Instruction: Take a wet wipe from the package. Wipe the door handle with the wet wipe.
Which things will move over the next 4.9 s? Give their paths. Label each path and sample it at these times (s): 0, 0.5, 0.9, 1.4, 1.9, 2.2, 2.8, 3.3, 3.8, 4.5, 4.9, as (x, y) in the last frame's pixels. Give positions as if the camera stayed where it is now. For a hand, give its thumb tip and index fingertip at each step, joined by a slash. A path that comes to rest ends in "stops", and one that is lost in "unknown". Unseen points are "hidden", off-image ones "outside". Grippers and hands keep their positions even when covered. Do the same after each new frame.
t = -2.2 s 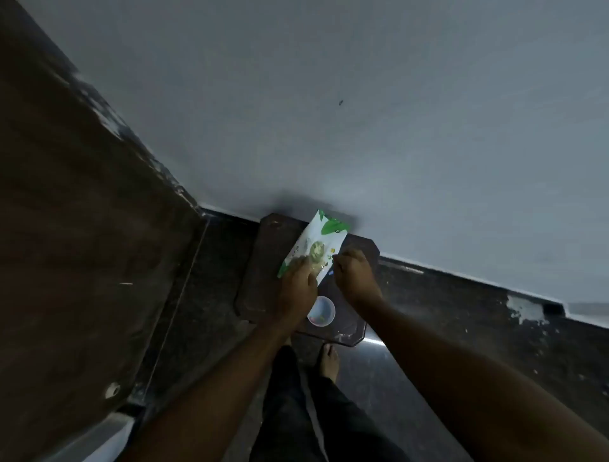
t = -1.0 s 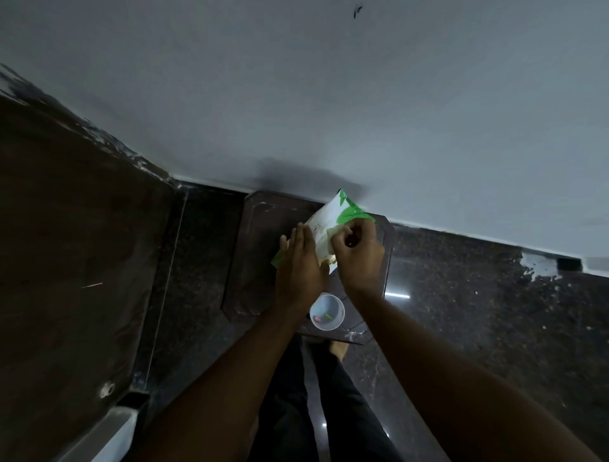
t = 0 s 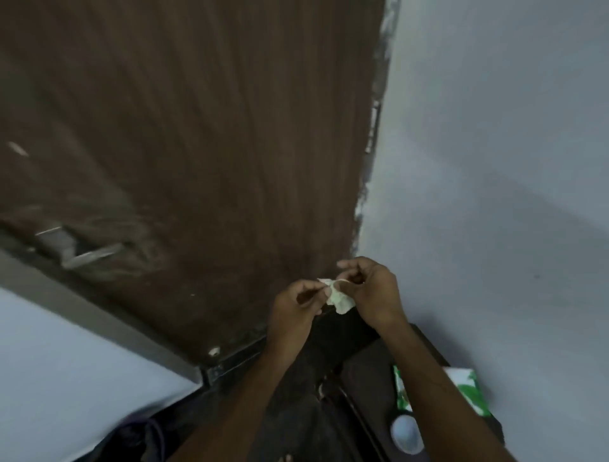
pale green wet wipe: (338, 296) (141, 248) (86, 260) (66, 248) (33, 231) (43, 227) (23, 235) (57, 232) (54, 245) (40, 242) (54, 255)
left hand: (328, 289)/(327, 287) (140, 254)/(138, 258) (88, 269)/(90, 263) (59, 252)/(65, 253) (24, 248)/(46, 242) (32, 263)/(26, 248) (24, 258)/(27, 245) (45, 260)/(39, 248) (55, 274)/(37, 256) (48, 255)/(36, 241) (55, 263)/(45, 255)
right hand: (337, 284)/(337, 268) (137, 238)/(140, 227) (81, 267)/(72, 250) (74, 249)/(64, 242) (37, 237)/(31, 225) (51, 226)/(44, 221) (31, 235)/(26, 230) (61, 235)/(58, 231) (58, 248)/(54, 247) (59, 250)/(33, 240) (63, 249)/(44, 247)

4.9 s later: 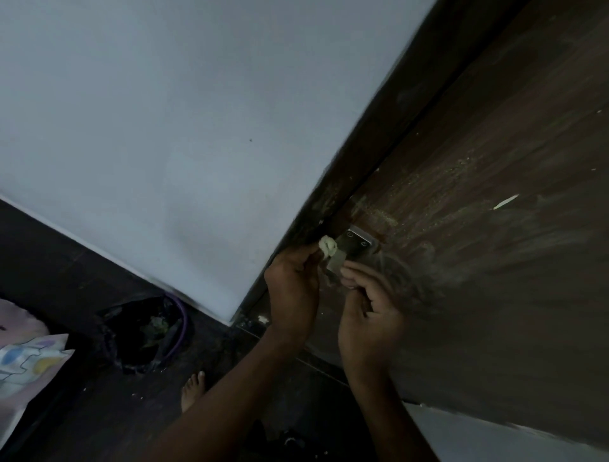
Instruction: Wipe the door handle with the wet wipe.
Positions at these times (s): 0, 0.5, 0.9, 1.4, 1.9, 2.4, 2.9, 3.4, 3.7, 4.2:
pale green wet wipe: (327, 247) (317, 260) (323, 267) (322, 262) (347, 267) (379, 274) (358, 257) (368, 241) (347, 232) (338, 259)
left hand: (318, 253)/(322, 241) (304, 265)/(305, 255) (320, 277)/(323, 270) (320, 271)/(319, 260) (324, 281)/(330, 273) (335, 263)/(338, 254) (320, 264)/(326, 253) (318, 262)/(329, 247) (310, 261)/(321, 242) (293, 277)/(310, 254)
right hand: (359, 285)/(348, 262) (351, 301)/(334, 291) (343, 310)/(330, 300) (337, 310)/(327, 301) (338, 279)/(329, 275) (379, 275)/(380, 280) (363, 253)/(365, 252) (374, 244)/(380, 237) (352, 242)/(352, 227) (328, 282)/(329, 265)

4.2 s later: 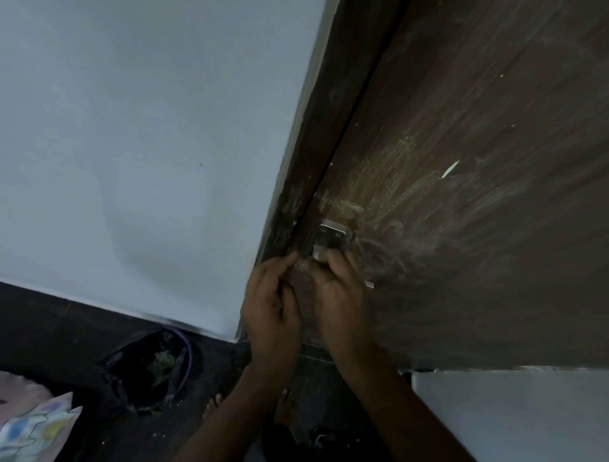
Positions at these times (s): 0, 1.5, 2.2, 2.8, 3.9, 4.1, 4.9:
pale green wet wipe: (319, 253) (343, 287) (369, 293) (374, 293) (367, 280) (371, 288) (316, 279)
left hand: (280, 281)/(290, 255) (292, 286)/(304, 268) (325, 292)/(329, 280) (320, 296)/(327, 282) (309, 300)/(315, 288) (311, 305)/(318, 293) (303, 291)/(297, 272)
right hand: (315, 278)/(311, 262) (352, 300)/(355, 286) (360, 295)/(367, 286) (382, 289)/(378, 280) (374, 279)/(373, 266) (375, 293)/(373, 280) (315, 285)/(312, 275)

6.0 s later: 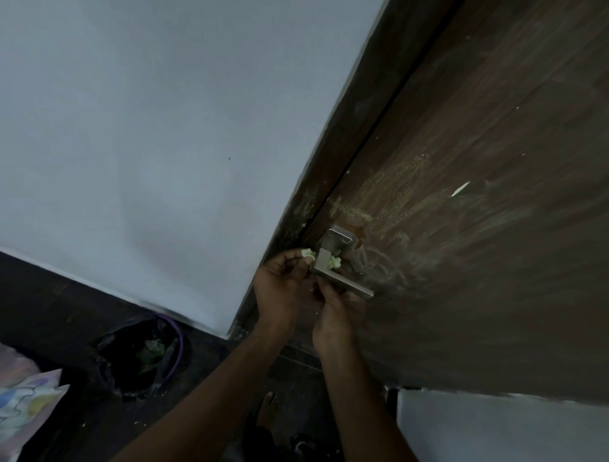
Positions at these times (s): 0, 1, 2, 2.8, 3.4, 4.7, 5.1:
pale green wet wipe: (320, 259) (318, 292) (337, 260) (377, 291) (318, 276) (314, 251) (308, 265)
left hand: (308, 262)/(310, 254) (304, 297)/(308, 287) (313, 286)/(315, 275) (318, 292)/(322, 280) (295, 278)/(299, 272) (306, 249)/(309, 234) (301, 260)/(306, 246)
right hand: (315, 277)/(321, 268) (318, 301)/(320, 290) (331, 264)/(330, 268) (373, 298)/(377, 294) (314, 287)/(312, 281) (307, 314)/(298, 304) (310, 310)/(300, 303)

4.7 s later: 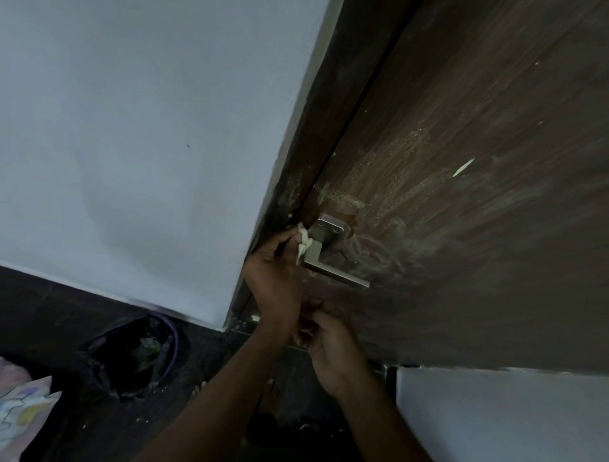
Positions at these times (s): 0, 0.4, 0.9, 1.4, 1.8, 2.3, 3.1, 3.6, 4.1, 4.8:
pale green wet wipe: (304, 243) (299, 257) (302, 265) (343, 257) (326, 257) (343, 228) (315, 210) (327, 241) (323, 220) (328, 174)
left hand: (295, 241)/(297, 224) (291, 253)/(295, 237) (295, 263)/(300, 254) (292, 258)/(302, 247) (292, 256)/(294, 234) (303, 249)/(311, 221) (297, 254)/(308, 217) (313, 245)/(325, 226) (312, 242)/(323, 223) (311, 261)/(307, 222)
right hand: (300, 310)/(290, 300) (303, 305)/(292, 299) (302, 272)/(296, 270) (343, 263)/(334, 266) (329, 260)/(329, 261) (344, 227)/(346, 222) (311, 225)/(312, 226) (322, 243)/(331, 236) (330, 241)/(326, 217) (338, 176)/(335, 161)

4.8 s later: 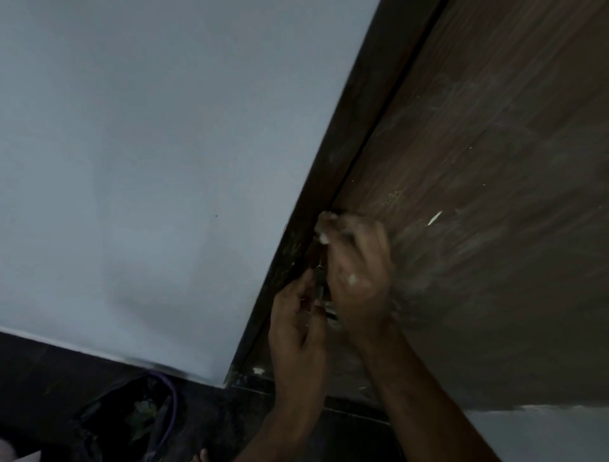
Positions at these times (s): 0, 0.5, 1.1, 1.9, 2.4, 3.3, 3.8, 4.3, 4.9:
pale green wet wipe: (324, 228) (345, 226) (306, 245) (285, 254) (289, 261) (279, 293) (288, 303) (291, 295) (273, 300)
left hand: (315, 304)/(309, 269) (317, 291)/(321, 252) (307, 324)/(312, 295) (283, 290)/(290, 274) (296, 279)/(296, 265) (279, 301)/(271, 298) (290, 313)/(288, 306) (293, 307)/(294, 302) (273, 305)/(266, 302)
right hand: (333, 229)/(330, 217) (359, 226)/(353, 210) (318, 248)/(311, 236) (289, 257)/(289, 252) (317, 268)/(302, 261) (330, 333)/(317, 340) (323, 367)/(312, 365) (323, 361)/(311, 353) (324, 364)/(312, 353)

